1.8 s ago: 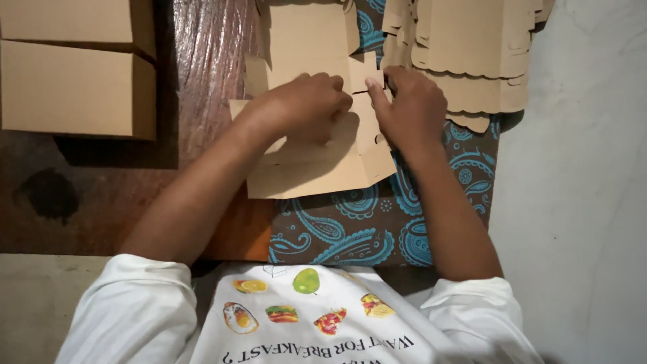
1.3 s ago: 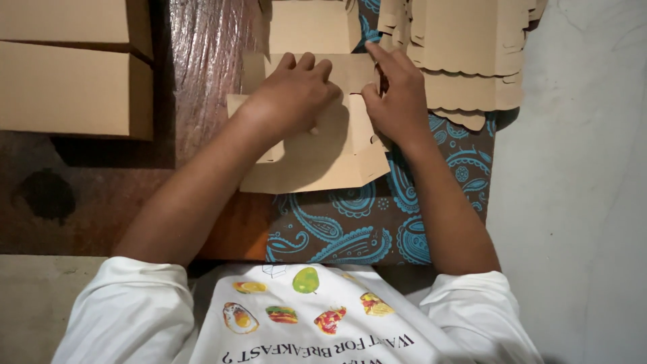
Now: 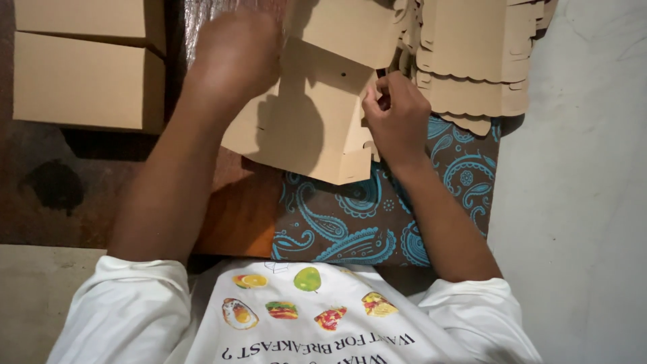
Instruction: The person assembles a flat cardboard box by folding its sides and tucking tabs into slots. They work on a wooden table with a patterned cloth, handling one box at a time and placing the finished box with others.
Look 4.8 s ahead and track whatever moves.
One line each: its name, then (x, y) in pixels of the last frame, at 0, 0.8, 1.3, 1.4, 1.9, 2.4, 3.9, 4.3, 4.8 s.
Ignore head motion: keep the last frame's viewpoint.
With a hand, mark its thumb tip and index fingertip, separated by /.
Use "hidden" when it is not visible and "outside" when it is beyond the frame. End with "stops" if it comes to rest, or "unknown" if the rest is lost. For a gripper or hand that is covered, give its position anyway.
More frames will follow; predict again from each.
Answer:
brown die-cut cardboard box: (318, 86) (317, 68) (311, 66) (312, 69) (312, 68) (315, 65) stops
left hand: (255, 61)/(255, 64) (316, 76)/(307, 87) (371, 78)/(359, 84) (374, 81)/(363, 83) (362, 83)/(358, 87) (359, 91)/(354, 92) (366, 90)/(360, 87) (369, 88)/(366, 86) (368, 89)/(367, 84)
right hand: (376, 90)/(378, 93) (354, 88)/(365, 85) (383, 89)/(369, 79) (387, 88)/(375, 75) (376, 94)/(392, 76) (372, 102)/(393, 83) (375, 81)/(388, 62) stops

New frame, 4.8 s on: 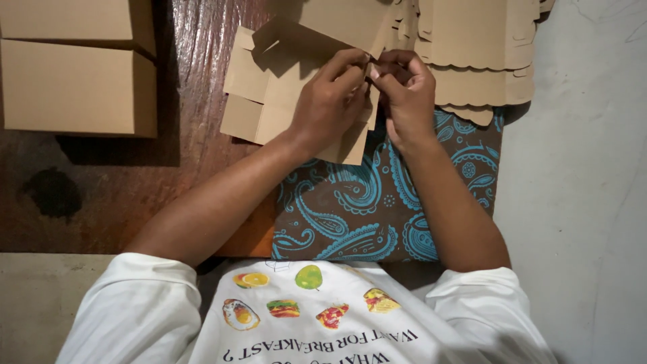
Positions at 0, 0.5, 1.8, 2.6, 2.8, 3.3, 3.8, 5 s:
brown die-cut cardboard box: (310, 63) (311, 63) (310, 65) (310, 65) (310, 65) (310, 66) (310, 64) (328, 64)
left hand: (363, 82)/(362, 77) (366, 84)/(361, 85) (362, 78)/(358, 73) (364, 78)/(368, 63) (360, 78)/(369, 61) (362, 77)/(367, 62) (364, 81)/(373, 62) (277, 75)/(282, 60)
right hand: (369, 72)/(382, 57) (371, 74)/(383, 60) (375, 68)/(382, 68) (375, 70)/(372, 70) (374, 68)/(370, 70) (371, 66)/(369, 68) (368, 65)/(373, 68) (284, 79)/(280, 44)

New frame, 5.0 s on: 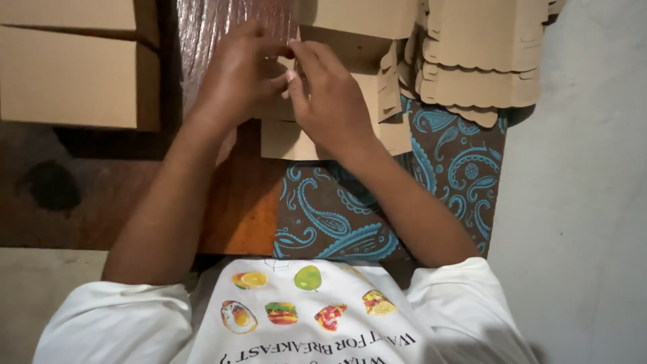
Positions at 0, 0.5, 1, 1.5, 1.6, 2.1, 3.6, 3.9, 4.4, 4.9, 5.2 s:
left hand: (286, 72)/(292, 56) (259, 62)/(260, 40) (274, 56)/(269, 35) (282, 53)/(275, 42) (282, 53)/(275, 41) (290, 56)/(277, 42) (286, 47)/(284, 38) (285, 47)/(284, 40) (289, 50)/(286, 46) (291, 48)/(289, 44) (295, 49)/(294, 46)
right hand: (294, 76)/(291, 41) (305, 66)/(299, 53) (299, 65)/(300, 40) (298, 65)/(291, 36) (297, 65)/(290, 38) (298, 63)/(297, 37) (301, 65)/(300, 48) (301, 65)/(300, 48) (295, 68)/(299, 47) (300, 64)/(301, 47) (300, 63)/(301, 47)

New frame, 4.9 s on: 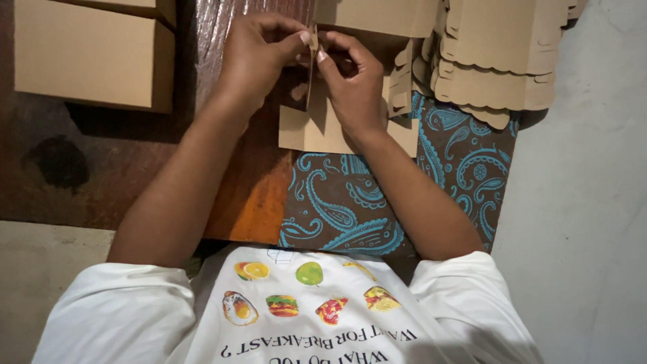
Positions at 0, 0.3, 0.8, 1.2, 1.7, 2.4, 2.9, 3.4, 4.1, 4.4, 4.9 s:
brown die-cut cardboard box: (358, 56) (359, 57) (359, 58) (358, 58) (358, 59) (357, 56) (361, 59) (371, 48) (371, 38) (376, 37) (369, 39)
left hand: (312, 36)/(309, 33) (316, 38)/(314, 35) (315, 38)/(313, 36) (317, 39)/(313, 34) (319, 38)/(316, 33) (310, 33)/(305, 31) (410, 163)/(409, 126) (406, 141)/(398, 135) (405, 93)/(393, 110) (396, 110)/(397, 91) (401, 107)/(403, 70)
right hand: (319, 53)/(322, 36) (320, 53)/(322, 35) (321, 54)/(320, 43) (321, 54)/(318, 43) (321, 59)/(323, 38) (315, 75)/(318, 36) (404, 99)/(410, 63) (422, 85)/(421, 68) (411, 88)/(414, 72) (409, 91)/(410, 73) (413, 86)/(414, 70)

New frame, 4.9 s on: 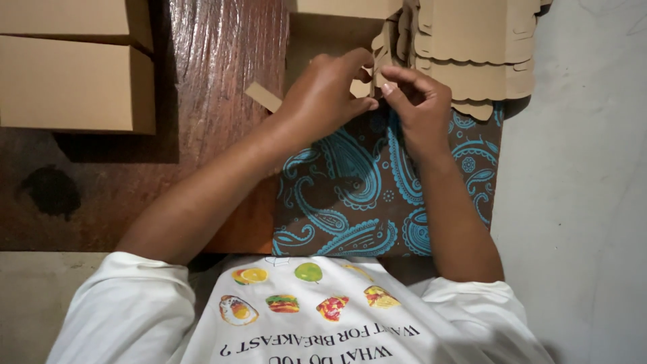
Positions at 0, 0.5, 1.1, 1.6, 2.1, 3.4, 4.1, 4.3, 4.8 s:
brown die-cut cardboard box: (335, 42) (332, 43) (332, 44) (331, 44) (325, 46) (318, 53) (322, 52) (321, 51) (325, 47)
left hand: (374, 106)/(371, 70) (375, 109)/(365, 82) (373, 104)/(370, 74) (376, 105)/(375, 81) (379, 94)/(374, 87) (292, 41)/(275, 64) (263, 65)/(255, 74) (261, 60)/(250, 73) (280, 76)/(275, 82)
right hand: (384, 84)/(384, 68) (381, 88)/(387, 67) (387, 85)/(392, 71) (384, 86)/(392, 72) (384, 84)/(390, 73) (355, 105)/(359, 103) (286, 128)/(287, 130) (289, 126)/(289, 129) (293, 99)/(292, 85)

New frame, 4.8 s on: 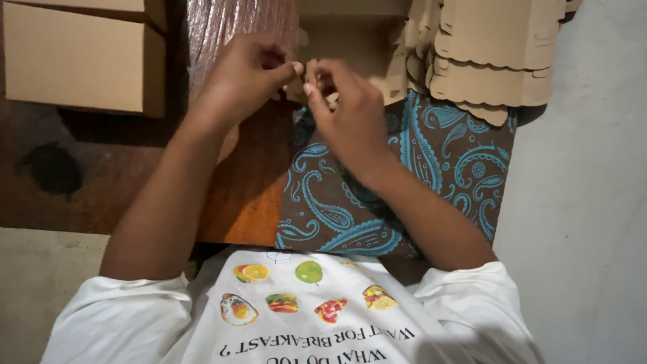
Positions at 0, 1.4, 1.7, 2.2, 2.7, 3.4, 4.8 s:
brown die-cut cardboard box: (349, 40) (356, 36) (354, 36) (357, 36) (362, 32) (368, 23) (370, 13)
left hand: (299, 67)/(294, 74) (308, 76)/(289, 58) (302, 75)/(289, 61) (311, 73)/(297, 60) (307, 68)/(305, 60) (315, 70)/(313, 59) (321, 76)/(312, 66)
right hand: (311, 92)/(311, 77) (310, 98)/(312, 60) (308, 95)/(312, 59) (309, 92)/(312, 60) (322, 82)/(324, 62) (325, 81)/(325, 58) (323, 83)/(316, 66)

